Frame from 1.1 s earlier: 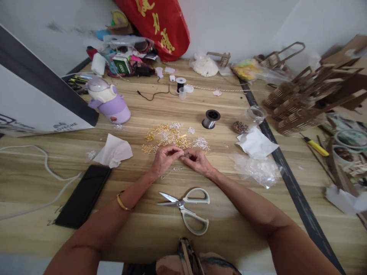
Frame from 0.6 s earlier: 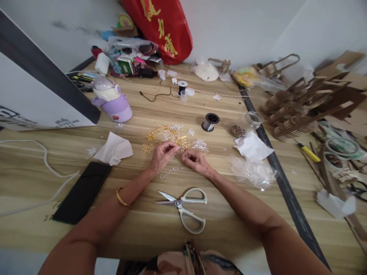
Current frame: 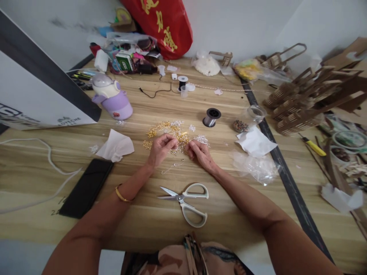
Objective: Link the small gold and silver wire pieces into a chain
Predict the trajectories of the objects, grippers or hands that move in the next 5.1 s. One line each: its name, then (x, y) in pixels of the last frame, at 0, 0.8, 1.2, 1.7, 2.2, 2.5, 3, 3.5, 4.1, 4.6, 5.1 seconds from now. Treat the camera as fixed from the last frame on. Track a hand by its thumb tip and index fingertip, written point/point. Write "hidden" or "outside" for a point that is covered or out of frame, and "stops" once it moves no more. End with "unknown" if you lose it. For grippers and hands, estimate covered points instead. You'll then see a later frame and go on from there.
left hand: (179, 140)/(177, 143) (186, 142)/(184, 144) (184, 144)/(184, 146) (188, 162)/(191, 155) (190, 163)/(188, 159) (191, 160)/(188, 159) (191, 159)/(190, 159) (191, 161)/(187, 159) (192, 158)/(187, 158) (192, 157)/(186, 159) (191, 154)/(186, 158)
right hand: (191, 142)/(188, 152) (186, 149)/(187, 152) (190, 145)/(188, 150) (195, 142)/(193, 148) (197, 138)/(193, 144) stops

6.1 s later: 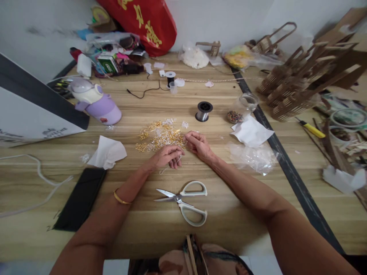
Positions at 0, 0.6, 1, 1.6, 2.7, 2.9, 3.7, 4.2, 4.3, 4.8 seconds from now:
left hand: (184, 153)/(183, 156) (186, 159)/(183, 162) (185, 161)/(179, 164) (182, 163)/(183, 162) (179, 149)/(178, 150) (180, 150)/(178, 152) (184, 162)/(182, 162) stops
right hand: (187, 136)/(186, 141) (186, 137)/(185, 143) (183, 140)/(182, 145) (179, 143)/(180, 149) (185, 158)/(187, 158) (187, 160)/(188, 163) (199, 160)/(200, 163) (220, 164)/(215, 159) (224, 161)/(220, 156) (185, 164)/(179, 163)

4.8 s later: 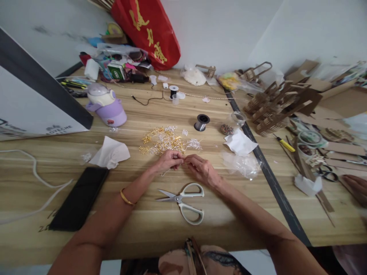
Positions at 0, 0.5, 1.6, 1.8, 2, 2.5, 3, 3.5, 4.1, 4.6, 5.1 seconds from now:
thin gold and silver chain: (173, 167) (174, 166) (179, 168) (179, 169) (179, 169) (180, 171) (181, 169) (181, 169) (179, 176) (181, 174) (181, 173)
left hand: (186, 162)/(183, 162) (187, 160)/(183, 162) (187, 167)/(184, 171) (187, 170)/(184, 173) (189, 169)/(186, 172) (185, 172)/(183, 171) (179, 176)/(179, 175) (174, 175)/(175, 176) (164, 180)/(167, 183) (171, 183)/(174, 183) (168, 182)/(170, 185)
right hand: (188, 165)/(182, 165) (185, 163)/(186, 163) (187, 164)/(187, 163) (188, 163)/(187, 165) (189, 164)/(187, 167) (190, 162)/(189, 166) (192, 159)/(191, 163) (194, 157)/(194, 161) (190, 163)/(189, 166) stops

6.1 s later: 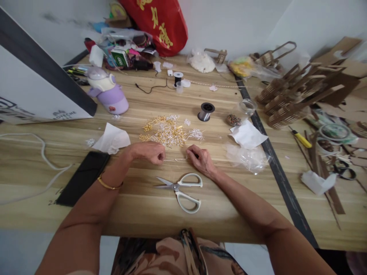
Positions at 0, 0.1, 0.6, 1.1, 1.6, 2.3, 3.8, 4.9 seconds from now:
left hand: (158, 161)/(155, 163) (161, 160)/(158, 163) (189, 155)/(191, 148) (189, 155)/(187, 156) (190, 156)/(186, 157) (191, 154)/(186, 156) stops

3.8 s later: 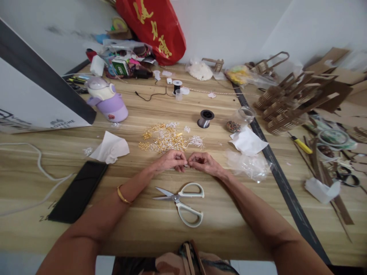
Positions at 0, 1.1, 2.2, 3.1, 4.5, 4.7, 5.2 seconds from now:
left hand: (192, 164)/(187, 166) (190, 161)/(186, 164) (191, 162)/(186, 163) (191, 162)/(188, 161) (170, 171)/(168, 175) (169, 174)/(167, 178) (167, 175)/(169, 178)
right hand: (189, 164)/(190, 166) (190, 163)/(188, 161) (191, 160)/(187, 160) (192, 159)/(190, 159) (193, 157)/(192, 159) (190, 161)/(188, 163) (189, 162)/(187, 164)

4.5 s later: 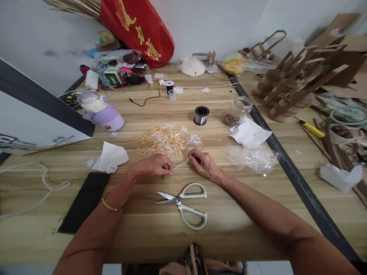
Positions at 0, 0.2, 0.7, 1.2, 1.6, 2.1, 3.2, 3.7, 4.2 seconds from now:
thin gold and silver chain: (177, 167) (177, 170) (176, 173) (175, 173) (173, 173) stops
left hand: (168, 174)/(167, 178) (167, 177)/(166, 181) (166, 179)/(168, 182) (168, 181)/(168, 182) (162, 180)/(165, 180) (171, 178)/(167, 177) (188, 166)/(183, 167) stops
right hand: (191, 158)/(189, 159) (188, 162)/(187, 164) stops

